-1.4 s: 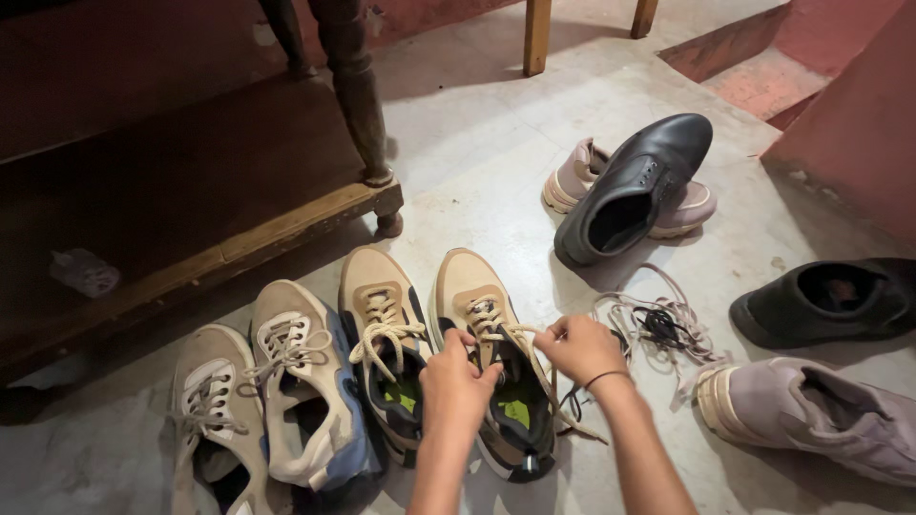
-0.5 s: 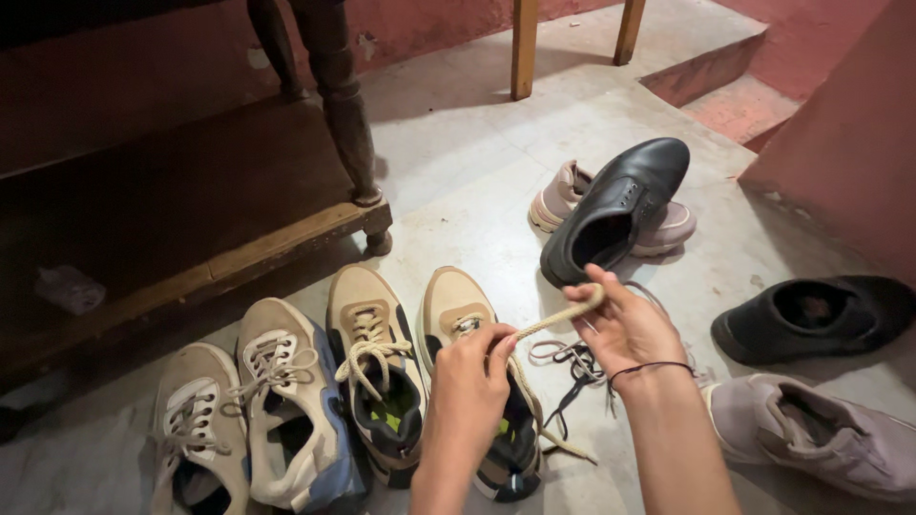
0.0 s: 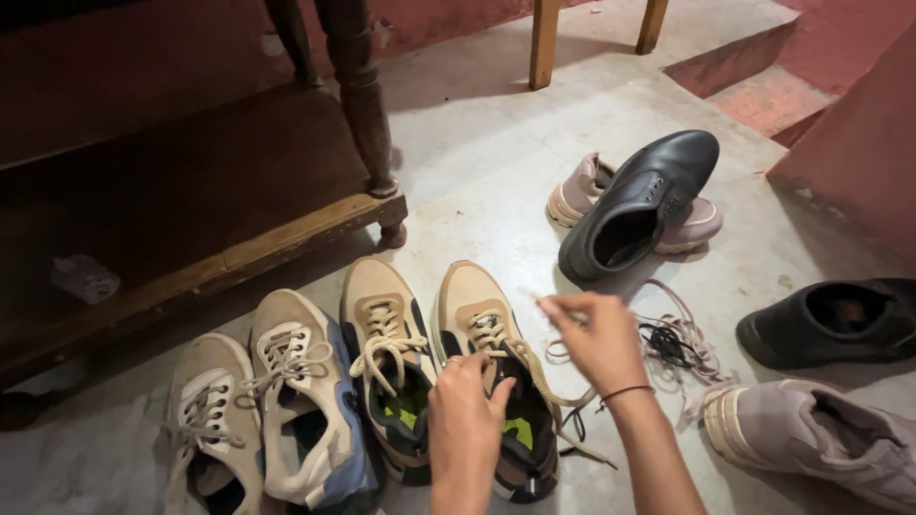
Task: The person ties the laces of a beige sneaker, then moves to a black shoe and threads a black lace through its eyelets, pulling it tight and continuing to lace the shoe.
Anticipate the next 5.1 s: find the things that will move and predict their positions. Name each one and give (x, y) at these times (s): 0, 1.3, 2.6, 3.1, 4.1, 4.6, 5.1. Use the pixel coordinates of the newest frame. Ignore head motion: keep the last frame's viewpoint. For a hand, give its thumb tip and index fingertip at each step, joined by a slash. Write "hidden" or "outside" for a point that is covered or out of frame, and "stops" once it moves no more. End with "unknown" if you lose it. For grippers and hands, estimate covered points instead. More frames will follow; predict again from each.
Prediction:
tan and black sneaker: (494, 365) (485, 369) (475, 367) (482, 369) (487, 369) (483, 371) (482, 382)
beige shoelace: (501, 336) (490, 348) (486, 347) (478, 356) (455, 356) (485, 354) (471, 366)
left hand: (510, 383)/(482, 359) (484, 369)/(479, 357) (485, 354)/(478, 366) (428, 362)/(431, 351) (364, 344)/(353, 347) (464, 365)/(456, 365) (439, 342)/(430, 329)
right hand: (543, 303)/(550, 299) (498, 371)/(505, 361) (497, 376)/(504, 368) (512, 386)/(521, 344) (541, 358)/(549, 347) (541, 358)/(548, 348) (533, 360)/(530, 355)

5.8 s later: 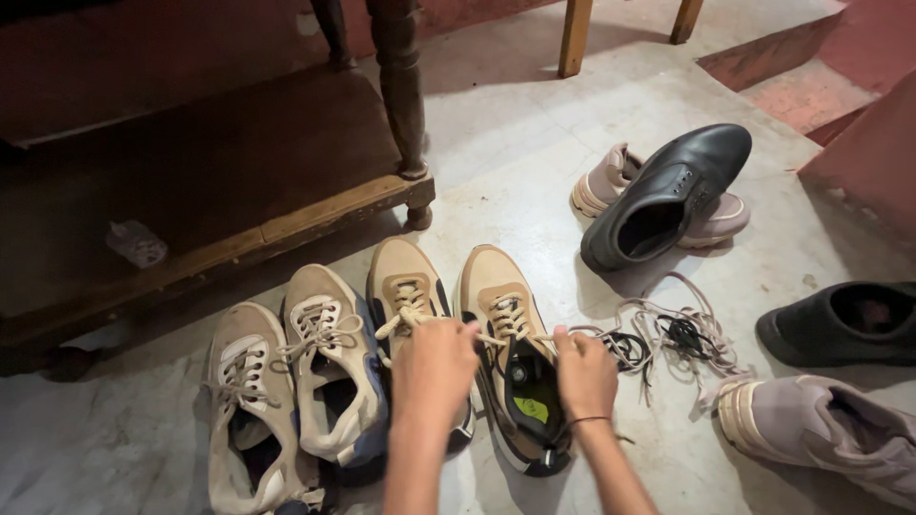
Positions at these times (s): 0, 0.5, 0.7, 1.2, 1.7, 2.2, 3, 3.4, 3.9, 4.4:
beige shoelace: (511, 332) (499, 268) (505, 297) (510, 307) (526, 280) (496, 290) (508, 285) (524, 273) (531, 292) (520, 341)
left hand: (473, 324)/(467, 341) (526, 283)/(531, 270) (484, 271)/(508, 288) (451, 243)/(495, 269) (512, 263)/(528, 262) (495, 274)/(512, 270) (484, 270)/(502, 269) (496, 264)/(514, 273) (466, 258)/(479, 272) (363, 286)/(387, 307)
right hand: (560, 326)/(564, 351) (514, 230)/(504, 289) (516, 302)/(530, 290) (535, 295)/(534, 294) (569, 259)/(567, 258) (517, 318)/(516, 313) (542, 325)/(525, 292) (595, 243)/(576, 253) (614, 248)/(624, 240) (709, 313)/(713, 316)

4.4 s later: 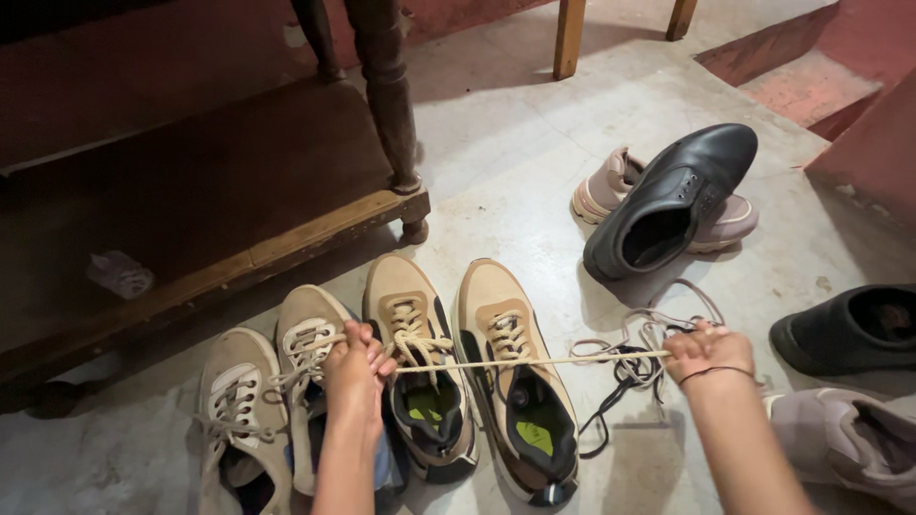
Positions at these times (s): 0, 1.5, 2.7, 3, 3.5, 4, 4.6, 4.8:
beige shoelace: (515, 360) (518, 358) (494, 337) (502, 329) (499, 333) (503, 331) (511, 333) (516, 327)
left hand: (347, 314)/(374, 334) (481, 299)/(501, 341) (471, 295)/(487, 338) (471, 299)/(487, 339) (452, 299)/(469, 330) (457, 300)/(477, 334) (453, 297)/(475, 330) (433, 312)/(458, 338)
right hand: (710, 320)/(715, 323) (552, 355)/(566, 342) (497, 344)/(486, 337) (494, 350)/(515, 342) (611, 259)/(599, 265) (530, 328)/(501, 312) (544, 336)/(548, 337) (580, 302)/(561, 308)

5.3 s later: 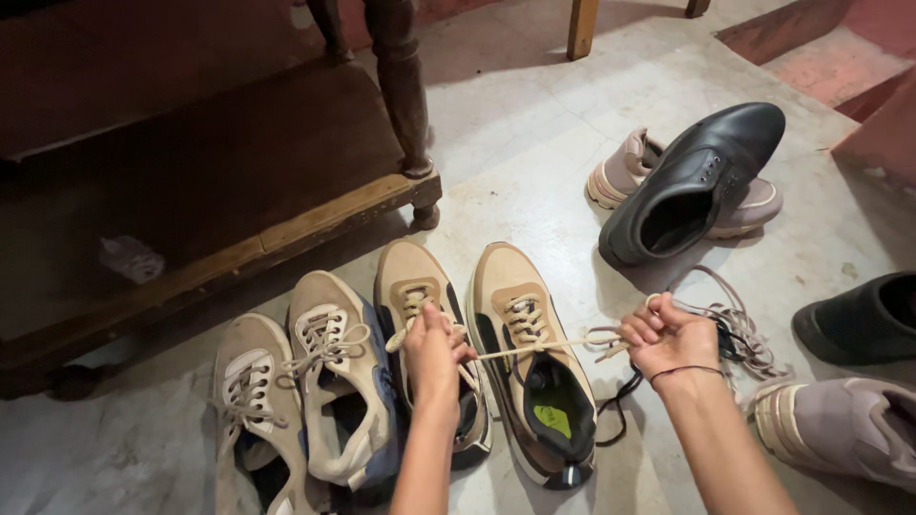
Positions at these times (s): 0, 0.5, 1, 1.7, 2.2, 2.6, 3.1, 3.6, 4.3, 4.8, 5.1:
beige shoelace: (530, 346) (534, 339) (529, 336) (530, 336) (521, 314) (513, 311) (521, 326) (526, 327) stops
left hand: (424, 299)/(449, 323) (525, 379)/(501, 364) (502, 299)/(519, 329) (500, 312)/(514, 304) (514, 321)/(514, 299) (512, 315)/(495, 286) (508, 318)/(489, 280) (506, 320)/(479, 293) (511, 328)/(531, 296) (520, 331)/(529, 319) (520, 336)/(525, 336)
right hand: (665, 288)/(659, 303) (582, 352)/(591, 324) (556, 363)/(569, 348) (573, 339)/(563, 357) (539, 305)/(530, 296) (513, 310)/(511, 325) (530, 314)/(514, 321) (537, 326)/(559, 324) (555, 342)/(553, 332) (552, 348)/(549, 327) (550, 337)/(540, 322)

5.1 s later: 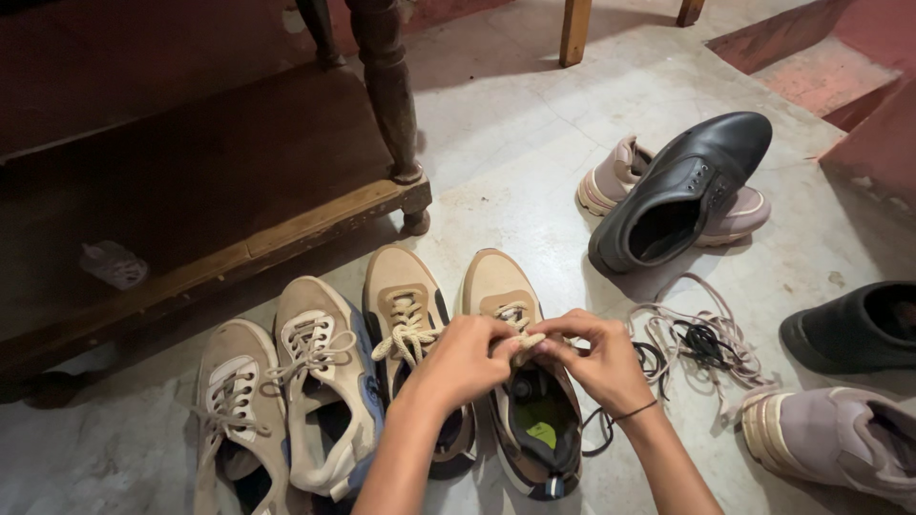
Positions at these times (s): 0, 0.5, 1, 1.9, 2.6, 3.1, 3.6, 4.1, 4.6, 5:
tan and black sneaker: (522, 372) (522, 372) (522, 372) (522, 372) (518, 366) (572, 318) (457, 308) (423, 369) (419, 357) (375, 380)
tan and black sneaker: (409, 348) (409, 348) (409, 348) (409, 348) (416, 353) (470, 332) (493, 319) (516, 307) (494, 313) (444, 333)
beige and blue sneaker: (325, 386) (325, 386) (325, 386) (325, 386) (325, 386) (325, 386) (297, 379) (311, 395) (296, 402) (245, 432)
beige and blue sneaker: (242, 419) (242, 419) (242, 419) (242, 419) (242, 419) (242, 419) (242, 419) (230, 443) (213, 444) (152, 486)
beige shoelace: (524, 338) (508, 343) (506, 340) (510, 349) (369, 363) stops
left hand: (512, 346)/(517, 345) (502, 343)/(505, 332) (513, 346)/(507, 328) (490, 345)/(483, 350) (405, 366)/(369, 319) (469, 352)/(462, 345) (373, 346)/(360, 330) (375, 387)/(290, 361) (364, 388)/(275, 353) (312, 414)/(234, 388)
right hand: (542, 346)/(533, 331) (527, 341)/(517, 337) (523, 340)/(529, 328) (544, 339)/(562, 329) (551, 413)/(561, 329) (630, 344)/(617, 289) (530, 334)/(514, 270) (460, 356)/(469, 341) (485, 344)/(515, 258) (436, 367)/(463, 282)

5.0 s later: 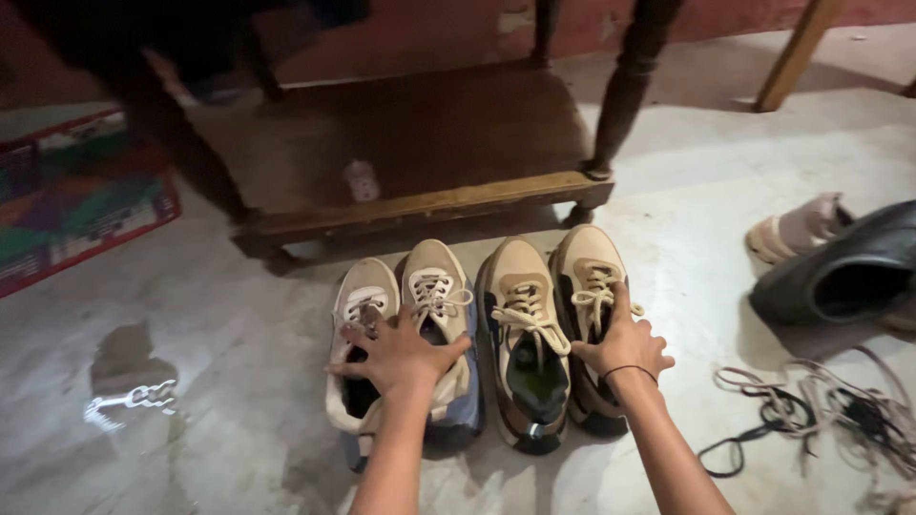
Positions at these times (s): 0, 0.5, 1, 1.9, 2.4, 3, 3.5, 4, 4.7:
tan and black sneaker: (524, 340) (472, 345) (500, 314) stops
tan and black sneaker: (595, 322) (545, 326) (563, 317) stops
beige and blue sneaker: (438, 336) (390, 339) (468, 292) (468, 292) (468, 292) (468, 292) (468, 292) (468, 292) hidden
beige and blue sneaker: (364, 351) (312, 362) (260, 379) hidden hidden hidden hidden hidden hidden
black leather shoe: (844, 272) (844, 272) (844, 272) (592, 251) (644, 256) (637, 297) (636, 333) (632, 345) (631, 342)
left hand: (465, 348)/(406, 306) (417, 348)/(350, 312) (470, 288)/(460, 253) (581, 303)/(587, 225) (660, 252)/(676, 195) (668, 297)/(663, 234) (660, 323)/(642, 278) (651, 324)/(652, 288) (663, 346)/(654, 288)
right hand: (570, 351)/(618, 285) (513, 350)/(565, 282) (581, 301)/(606, 277) (655, 284)/(684, 261) (691, 249)/(717, 265) (683, 278)/(706, 266) (659, 310)/(680, 295) (688, 334)/(691, 326) (877, 422)/(883, 411)

